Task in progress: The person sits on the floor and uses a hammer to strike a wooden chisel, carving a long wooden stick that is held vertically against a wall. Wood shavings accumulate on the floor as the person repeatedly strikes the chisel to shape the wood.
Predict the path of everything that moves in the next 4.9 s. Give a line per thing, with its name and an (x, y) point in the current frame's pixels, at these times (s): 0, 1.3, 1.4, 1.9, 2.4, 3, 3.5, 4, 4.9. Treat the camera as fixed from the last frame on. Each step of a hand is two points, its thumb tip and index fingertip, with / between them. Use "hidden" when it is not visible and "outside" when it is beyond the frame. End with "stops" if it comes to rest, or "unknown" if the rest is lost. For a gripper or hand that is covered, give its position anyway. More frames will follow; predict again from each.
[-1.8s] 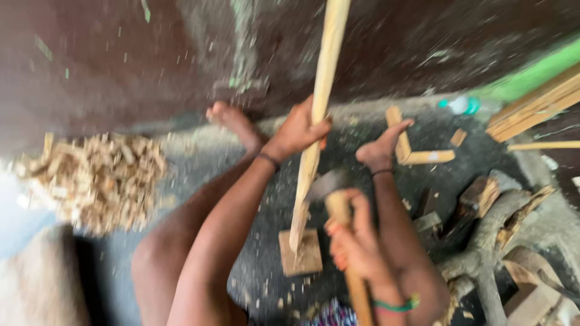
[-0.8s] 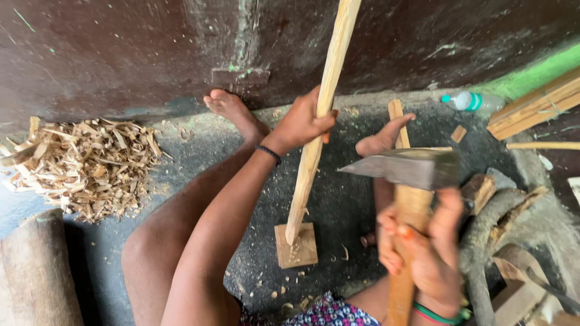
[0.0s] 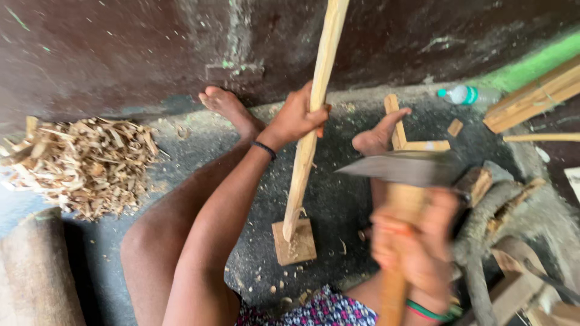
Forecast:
long pale wooden stick: (317, 100) (309, 100) (310, 100) (309, 104) (311, 96) (306, 86) (312, 86) (320, 86) (310, 82)
hammer-like adze with wooden handle: (402, 217) (353, 253) (350, 270) (321, 289) (324, 248) (342, 257) (384, 223) (332, 215) (378, 223)
small square wooden block: (294, 242) (294, 242) (294, 242) (294, 242) (290, 226) (284, 227) stops
left hand: (327, 108)/(326, 95) (315, 113)/(317, 99) (316, 110)/(319, 91) (320, 109)/(318, 97) (320, 108)/(318, 97) (323, 89)/(314, 85) (332, 91)/(325, 68) (333, 97)/(331, 71) (324, 89)/(322, 69)
right hand: (389, 219)/(391, 197) (347, 260)/(356, 226) (341, 274)/(353, 247) (315, 288)/(322, 266) (318, 244)/(327, 223) (334, 255)/(346, 234) (379, 220)/(394, 187) (325, 207)/(333, 183) (370, 222)/(393, 189)

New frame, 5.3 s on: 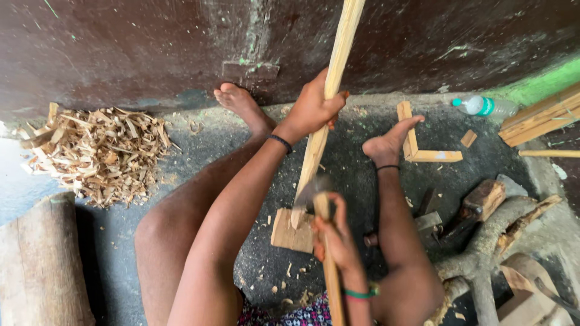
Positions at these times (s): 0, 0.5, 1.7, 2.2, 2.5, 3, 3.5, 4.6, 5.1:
hammer-like adze with wooden handle: (325, 231) (434, 248) (331, 228) (348, 233) (319, 237) (361, 240) (377, 226) (337, 243) (373, 240)
right hand: (317, 217)/(323, 198) (423, 249)/(448, 212) (325, 218)/(333, 195) (342, 224)/(355, 202) (313, 227)/(318, 206) (350, 234)/(365, 209) (375, 221)/(392, 193) (331, 232)/(341, 207) (372, 237)/(385, 205)

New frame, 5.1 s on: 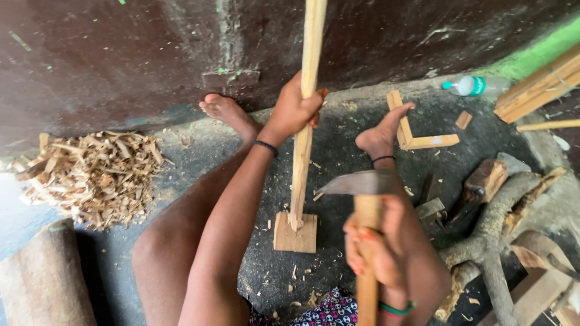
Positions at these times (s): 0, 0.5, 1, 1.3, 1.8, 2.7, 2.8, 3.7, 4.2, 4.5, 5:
long pale wooden stick: (308, 91) (313, 93) (306, 94) (308, 90) (308, 91) (311, 73) (311, 82) (301, 72) (294, 78) (299, 79) (303, 77)
hammer-like adze with wooden handle: (367, 231) (319, 241) (342, 239) (316, 239) (330, 240) (307, 232) (309, 246) (338, 242) (315, 217) (315, 231) (326, 235)
left hand: (323, 92)/(321, 80) (322, 93)/(322, 82) (320, 95)/(318, 86) (319, 97)/(321, 87) (320, 94)/(320, 87) (322, 87)/(322, 80) (320, 88)/(321, 79) (314, 80)/(309, 77) (318, 77)/(304, 84) (311, 89)/(312, 91) (323, 86)/(315, 92)
right hand: (365, 228)/(376, 194) (311, 236)/(317, 215) (336, 228)/(346, 202) (307, 226)/(313, 205) (321, 231)/(330, 205) (301, 237)/(307, 213) (301, 239)/(307, 218) (330, 246)/(326, 241) (409, 98)/(404, 100) (409, 102)/(402, 103) (318, 233)/(316, 228)

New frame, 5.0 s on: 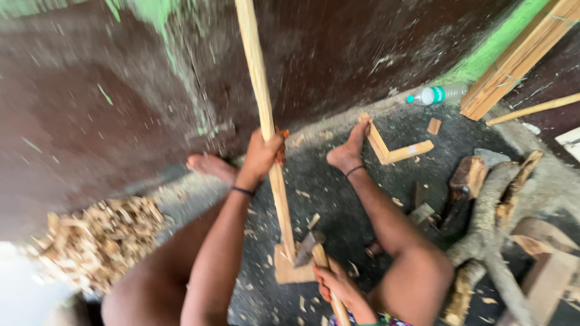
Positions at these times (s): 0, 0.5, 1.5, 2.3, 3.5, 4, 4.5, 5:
hammer-like adze with wooden handle: (324, 270) (326, 258) (308, 260) (305, 261) (339, 250) (311, 260) (298, 287) (326, 289)
right hand: (315, 269)/(313, 264) (322, 257)/(321, 247) (305, 252)/(306, 253) (301, 253)/(300, 252) (343, 247)/(338, 232) (307, 254)/(307, 249) (292, 280)/(292, 274) (320, 270)/(317, 277)

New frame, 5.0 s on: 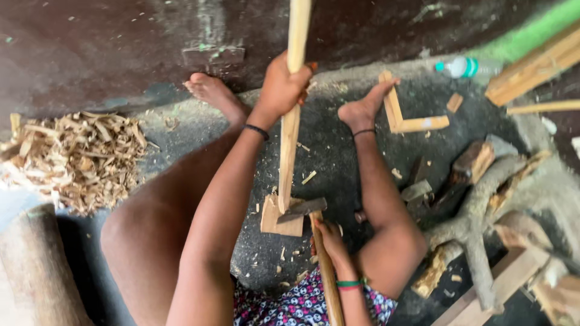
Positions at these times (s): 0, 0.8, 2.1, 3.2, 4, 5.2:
long pale wooden stick: (295, 67) (290, 71) (286, 74) (291, 102) (284, 77) (295, 79)
hammer-like adze with wooden handle: (322, 243) (338, 246) (338, 246) (338, 246) (338, 246) (333, 254)
left hand: (310, 69)/(304, 73) (309, 69)/(302, 75) (299, 75)/(300, 79) (304, 78)/(298, 94) (301, 79)/(294, 87) (311, 82)/(308, 87)
right hand: (316, 224)/(311, 230) (365, 78)/(381, 85) (338, 94)/(373, 86) unknown

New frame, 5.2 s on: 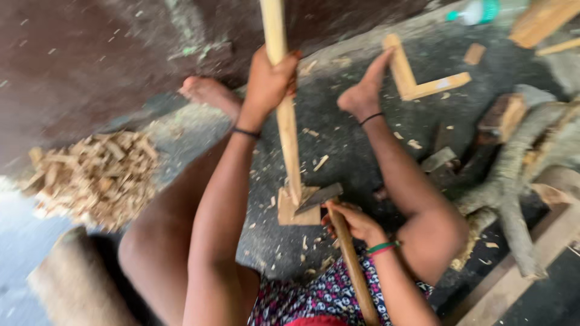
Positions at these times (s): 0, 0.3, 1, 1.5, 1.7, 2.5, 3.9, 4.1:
hammer-like adze with wooden handle: (343, 235) (336, 226) (305, 220) (306, 216) (316, 214) (320, 211) (314, 220) (324, 215)
left hand: (296, 57)/(294, 64) (297, 56)/(292, 62) (304, 51)/(297, 54) (305, 53)/(300, 55) (304, 54)/(298, 56) (301, 49)/(295, 55) (298, 49)/(294, 43) (299, 50)/(293, 45)
right hand: (334, 205)/(325, 206) (330, 214)/(326, 205) (311, 209)/(328, 175) (315, 204)/(332, 168) (324, 200)/(342, 166) (328, 197)/(344, 164) (318, 204)/(334, 170) (327, 200)/(344, 166)

